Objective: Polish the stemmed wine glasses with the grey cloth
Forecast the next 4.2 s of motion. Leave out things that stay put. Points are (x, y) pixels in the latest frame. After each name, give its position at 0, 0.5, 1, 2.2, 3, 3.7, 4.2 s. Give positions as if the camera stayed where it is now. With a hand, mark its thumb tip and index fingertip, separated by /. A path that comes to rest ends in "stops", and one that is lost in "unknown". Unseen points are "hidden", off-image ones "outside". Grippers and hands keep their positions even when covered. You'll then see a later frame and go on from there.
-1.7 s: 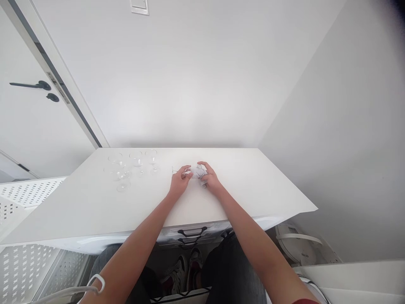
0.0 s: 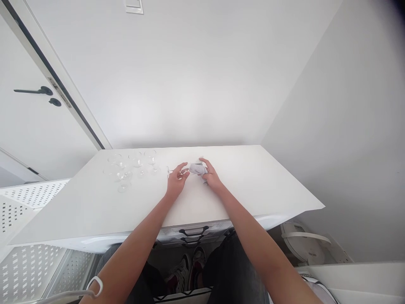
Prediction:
clear stemmed wine glass: (187, 170) (187, 171) (188, 171) (191, 170) (202, 169) (196, 169) (192, 167)
grey cloth: (199, 170) (197, 171) (198, 170) (202, 168) (209, 166) (201, 166) (196, 165)
left hand: (189, 171)/(188, 164) (190, 172)/(189, 165) (192, 172)/(191, 165) (192, 172)/(193, 164) (198, 180)/(195, 187) (196, 175)/(195, 180) (198, 176)/(194, 181)
right hand: (204, 178)/(198, 160) (202, 179)/(196, 162) (202, 178)/(198, 159) (198, 169)/(202, 162) (213, 160)/(214, 158) (205, 165)/(204, 158) (194, 161)/(194, 160)

